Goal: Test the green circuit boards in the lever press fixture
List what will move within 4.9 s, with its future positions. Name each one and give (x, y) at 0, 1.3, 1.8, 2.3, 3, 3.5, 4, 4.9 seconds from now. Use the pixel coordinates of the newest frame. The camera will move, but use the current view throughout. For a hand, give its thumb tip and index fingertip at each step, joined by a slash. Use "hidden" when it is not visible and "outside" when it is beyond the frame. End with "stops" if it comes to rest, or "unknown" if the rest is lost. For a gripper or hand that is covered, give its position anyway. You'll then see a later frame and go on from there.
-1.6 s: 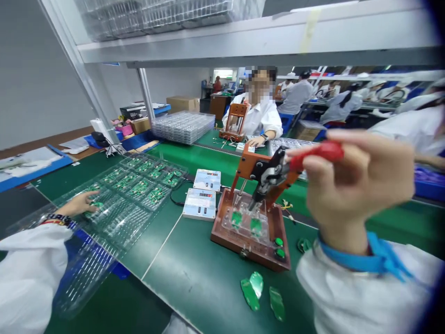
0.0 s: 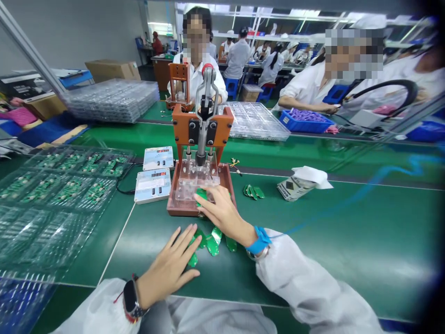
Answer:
green oval circuit board: (201, 196) (251, 181) hidden hidden hidden hidden hidden hidden
small pile of green circuit boards: (253, 192) (253, 180) (257, 174) (265, 161) stops
green oval circuit board: (193, 260) (193, 258) (191, 254) (186, 253) (169, 204) (181, 190) (185, 190) (187, 190)
green oval circuit board: hidden hidden hidden (191, 254) (187, 251) (206, 191) stops
left hand: (198, 270)/(206, 240) (198, 259)/(208, 237) (197, 262)/(194, 226) (187, 257)/(189, 237) (174, 211)/(173, 194) (181, 194)/(190, 177) (180, 189)/(190, 178) (187, 194)/(191, 180)
right hand: (204, 204)/(196, 196) (247, 179)/(247, 175) (253, 157)/(256, 155) (233, 209)/(226, 210) (182, 277)/(177, 258) (197, 199)/(199, 185) (199, 199)/(199, 187) (204, 204)/(206, 180)

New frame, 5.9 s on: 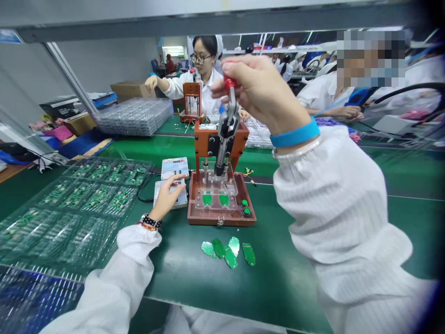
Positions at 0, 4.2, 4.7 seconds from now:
left hand: (185, 183)/(186, 175) (37, 211)/(34, 213) (37, 210)/(35, 211)

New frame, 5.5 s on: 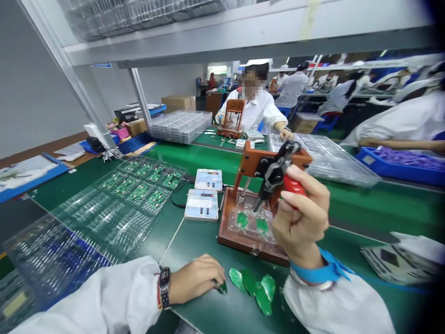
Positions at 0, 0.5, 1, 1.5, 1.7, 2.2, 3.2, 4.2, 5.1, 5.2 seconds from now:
red press lever handle: (293, 188) (288, 118) stops
green oval circuit board: (242, 220) (242, 220) (242, 220) (242, 224) (243, 224) (268, 232) (326, 251) stops
green oval circuit board: (262, 225) (262, 225) (263, 229) hidden hidden hidden (320, 250) stops
green oval circuit board: (222, 287) (221, 285) (221, 287) (214, 282) (211, 277) (211, 279) (217, 230) (228, 215) (246, 222) (246, 222)
green oval circuit board: hidden (231, 282) (235, 285) (235, 285) (235, 285) (235, 285) hidden (263, 228) stops
green oval circuit board: hidden hidden (226, 291) (223, 285) (238, 285) stops
left hand: (224, 286)/(226, 296) (218, 322)/(235, 282) (221, 303)/(230, 269) (210, 288)/(220, 268) (209, 287)/(213, 262) (208, 289)/(213, 263) (215, 238)/(212, 216) (229, 219)/(225, 209) (244, 227)/(248, 218) (245, 226)/(250, 212)
right hand: (279, 204)/(276, 198) (302, 125)/(300, 124) (259, 236)/(256, 227) (242, 229)/(235, 219) (242, 228)/(235, 218) (315, 248)/(314, 240) (273, 258)/(265, 241) (263, 234)/(258, 226) (266, 235)/(263, 230) (283, 218)/(277, 216)

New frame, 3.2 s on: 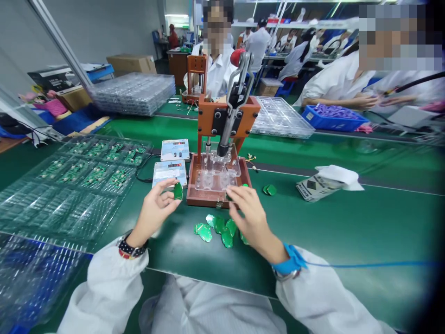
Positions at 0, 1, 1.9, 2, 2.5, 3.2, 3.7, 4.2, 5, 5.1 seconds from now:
red press lever handle: (237, 58) (237, 58) (237, 58) (237, 58) outside (237, 136) stops
green oval circuit board: (178, 191) (188, 177) (207, 181) stops
left hand: (181, 200)/(176, 182) (194, 181)/(190, 173) (209, 186)/(213, 177) (210, 185)/(214, 172) (173, 166)/(174, 160) (179, 180)/(181, 152) (174, 180)/(177, 153) (183, 170)/(183, 152) (174, 181)/(177, 151) (174, 181)/(178, 150)
right hand: (231, 204)/(223, 191) (226, 188)/(221, 182) (228, 188)/(226, 185) (240, 170)/(235, 170) (238, 17)/outside (242, 154)/(231, 133) (264, 178)/(252, 176) (255, 186)/(239, 185) stops

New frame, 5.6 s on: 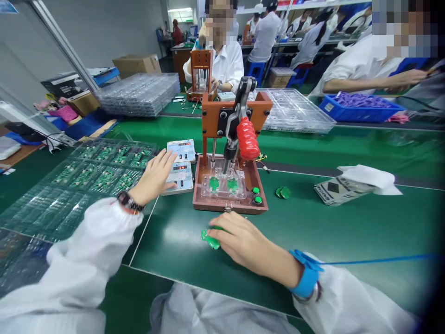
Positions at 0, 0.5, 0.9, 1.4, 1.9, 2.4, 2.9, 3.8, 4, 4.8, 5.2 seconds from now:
red press lever handle: (248, 139) (248, 139) (248, 139) (248, 139) (248, 139) (248, 139) (247, 141) (277, 37) (242, 47) stops
green oval circuit board: (213, 184) (213, 184) (213, 184) (213, 184) (213, 184) (213, 184) (213, 184) (213, 184) (213, 184) (214, 185) (241, 182)
green oval circuit board: (212, 241) (212, 246) (220, 257) (207, 247) (207, 250) (208, 248) (209, 245) (212, 248) (211, 246) (200, 197) (206, 175)
green oval circuit board: (205, 236) (207, 238) (208, 239) (202, 243) (200, 243) (200, 243) (197, 247) (201, 251) (201, 250) (189, 207) (206, 179)
left hand: (177, 181)/(178, 154) (209, 250)/(217, 226) (199, 237)/(216, 227) (204, 251)/(210, 231) (204, 258)/(209, 231) (205, 258)/(210, 231) (205, 253)/(213, 233) (211, 256)/(218, 238) (210, 251)/(218, 236) (197, 204)/(198, 194) (205, 183)/(203, 175)
right hand: (220, 235)/(210, 236) (218, 256)/(213, 250) (222, 264)/(215, 257) (228, 231)/(220, 225) (224, 239)/(207, 237) (225, 236)/(220, 222) (239, 162)/(233, 132) unknown

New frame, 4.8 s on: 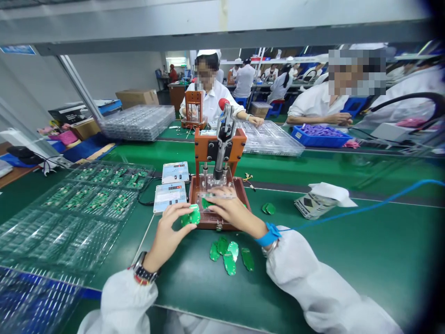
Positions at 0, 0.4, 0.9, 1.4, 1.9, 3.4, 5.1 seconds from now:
red press lever handle: (224, 104) (224, 104) (224, 104) (224, 104) (224, 104) (228, 169) (196, 172)
green oval circuit board: (207, 203) (229, 200) (263, 195) (280, 208) (274, 207) (274, 207) hidden
green oval circuit board: (195, 215) (200, 194) (217, 205) (222, 204) (221, 204) hidden (216, 204)
green oval circuit board: (186, 219) (204, 196) (219, 203) (219, 201) (212, 199) (203, 197) hidden
left hand: (192, 222)/(192, 212) (199, 201)/(197, 194) (216, 210)/(219, 200) (217, 211)/(217, 192) (209, 207)/(210, 195) (182, 207)/(187, 182) unknown
right hand: (210, 208)/(205, 200) (203, 210)/(199, 204) (256, 205)/(252, 197) (273, 205)/(272, 199) (220, 211)/(218, 202) (221, 184)/(201, 176) (256, 214)/(259, 202)

